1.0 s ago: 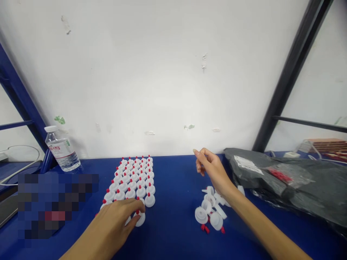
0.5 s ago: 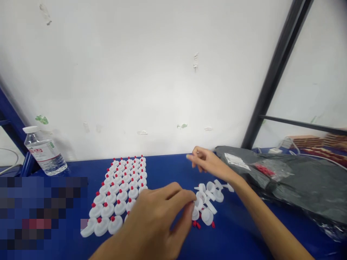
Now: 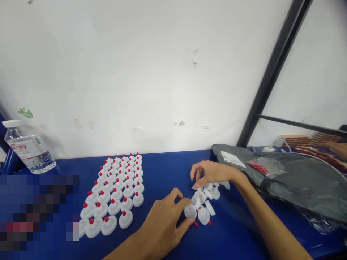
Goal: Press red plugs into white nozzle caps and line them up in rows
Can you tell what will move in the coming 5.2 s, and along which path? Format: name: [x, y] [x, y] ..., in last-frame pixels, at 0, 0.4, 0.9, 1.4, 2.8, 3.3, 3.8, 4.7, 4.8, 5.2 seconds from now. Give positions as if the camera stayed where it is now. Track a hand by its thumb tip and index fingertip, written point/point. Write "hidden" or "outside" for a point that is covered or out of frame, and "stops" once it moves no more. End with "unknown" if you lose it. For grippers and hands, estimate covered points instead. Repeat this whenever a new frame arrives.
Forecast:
white nozzle cap: [190, 212] [188, 214] [184, 207] [186, 206] [181, 197] [178, 196] [174, 189] stops
white nozzle cap: [198, 187] [191, 172] [189, 167] [191, 166] [185, 174] stops
small red plug: hidden [182, 181] [182, 181] [182, 181] hidden hidden hidden [171, 181] [169, 182] [171, 184]
left hand: [190, 217]/[194, 209] [186, 212]/[188, 208] [177, 207]/[181, 206] [184, 210]/[186, 210] [180, 200]/[180, 194] [177, 199]/[178, 194] [175, 191]/[177, 187] [174, 187]/[176, 184] [174, 188]/[176, 184] [175, 191]/[178, 191]
right hand: [196, 190]/[193, 180] [190, 171]/[190, 166] [188, 167]/[189, 163] [189, 166]/[188, 164] [180, 180]/[181, 181] [178, 171]/[179, 173] [177, 176]/[175, 179] [175, 178]/[173, 182] [175, 180]/[172, 181] [174, 183]/[173, 184]

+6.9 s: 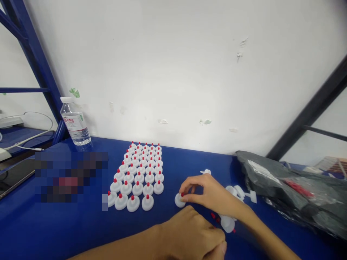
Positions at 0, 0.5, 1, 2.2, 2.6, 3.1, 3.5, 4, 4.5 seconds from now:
white nozzle cap: [180, 201] [178, 200] [167, 200] [159, 201] stops
small red plug: [183, 194] [180, 194] [169, 194] [159, 195] stops
small red plug: hidden hidden hidden hidden hidden hidden hidden [211, 220] [205, 197]
left hand: [219, 246]/[211, 252] [222, 250]/[208, 250] [221, 253]/[207, 249] [224, 255]/[210, 249] [216, 242]/[206, 243] [201, 211]/[206, 208] [218, 235]/[216, 219] [213, 226]/[213, 223] [203, 199]/[209, 199]
right hand: [182, 199]/[180, 195] [188, 199]/[187, 209] [183, 202]/[178, 212] [198, 176]/[186, 176] [212, 162]/[207, 160] [210, 165]/[206, 156] [211, 167]/[204, 157] [203, 179]/[203, 171] [207, 176]/[202, 174]

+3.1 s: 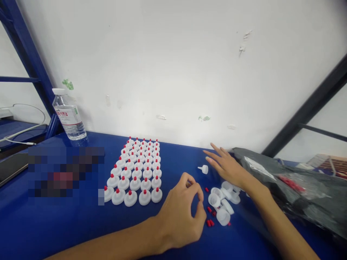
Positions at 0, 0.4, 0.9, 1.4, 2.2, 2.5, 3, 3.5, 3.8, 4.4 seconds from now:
white nozzle cap: [204, 169] [204, 169] [204, 169] [205, 170] [203, 179] [203, 178] [202, 176] [203, 180] [207, 180] [208, 181]
small red plug: hidden hidden [208, 214] [203, 192] [195, 179] [195, 181] [196, 180] [197, 183] [201, 183] [203, 179]
left hand: [198, 205]/[203, 203] [214, 228]/[213, 213] [209, 219]/[210, 217] [201, 194]/[206, 194] [196, 180]/[198, 180] [196, 182]/[199, 181] [199, 181]/[198, 181] [200, 185]/[200, 187] [204, 186]/[204, 186] [203, 181]/[205, 181]
right hand: [208, 161]/[204, 152] [208, 163]/[202, 153] [200, 175]/[201, 167] [204, 171]/[199, 170] [206, 187]/[199, 169] [205, 186]/[201, 171] [205, 182]/[199, 174] [204, 181]/[199, 176] [207, 179]/[202, 176] [211, 182]/[207, 178]

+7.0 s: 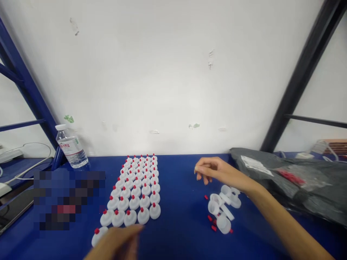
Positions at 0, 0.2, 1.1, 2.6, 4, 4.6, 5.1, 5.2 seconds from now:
white nozzle cap: [215, 200] [215, 200] [204, 180] [197, 176] [195, 189] [196, 188] [197, 191] [196, 191]
right hand: [197, 170]/[196, 176] [203, 182]/[199, 178] [204, 184]/[199, 176] [198, 174]/[193, 172] [197, 193]/[195, 187] [199, 193]/[195, 186] [200, 199]/[196, 188] [200, 200]/[196, 188]

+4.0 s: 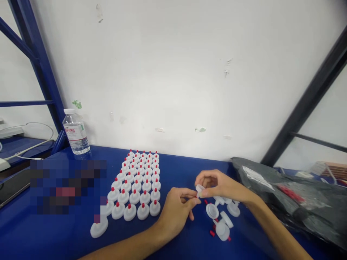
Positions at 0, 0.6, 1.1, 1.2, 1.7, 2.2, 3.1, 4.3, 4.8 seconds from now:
left hand: [201, 198]/[203, 199] [198, 197]/[203, 207] [195, 198]/[200, 209] [195, 198]/[200, 209] [192, 200]/[199, 212] [198, 192]/[200, 202] [203, 193]/[197, 189] unknown
right hand: [201, 195]/[198, 188] [204, 196]/[199, 188] [204, 201]/[199, 190] [204, 202]/[199, 190] [204, 204]/[198, 191] [206, 196]/[198, 185] [207, 190]/[198, 191] [204, 172]/[196, 178] [203, 173]/[198, 178]

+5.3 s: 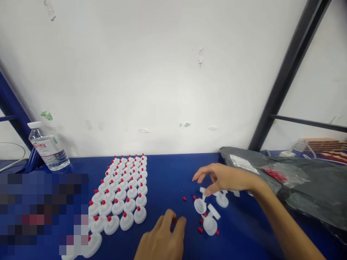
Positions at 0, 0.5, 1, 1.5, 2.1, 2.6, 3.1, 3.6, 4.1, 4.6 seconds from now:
white nozzle cap: [204, 191] [200, 192] [191, 182] [188, 172] [186, 176] [185, 180] [184, 181] stops
small red plug: [184, 199] [186, 200] [187, 201] [182, 187] [174, 178] [178, 182] [177, 183] [176, 182] stops
right hand: [206, 196]/[195, 182] [205, 199]/[197, 190] [194, 185]/[194, 185] [188, 177]/[197, 174] [186, 186]/[182, 173] [185, 192]/[181, 178] [183, 193]/[180, 178] [184, 190]/[178, 180] [182, 187]/[176, 181] [181, 180]/[177, 182]

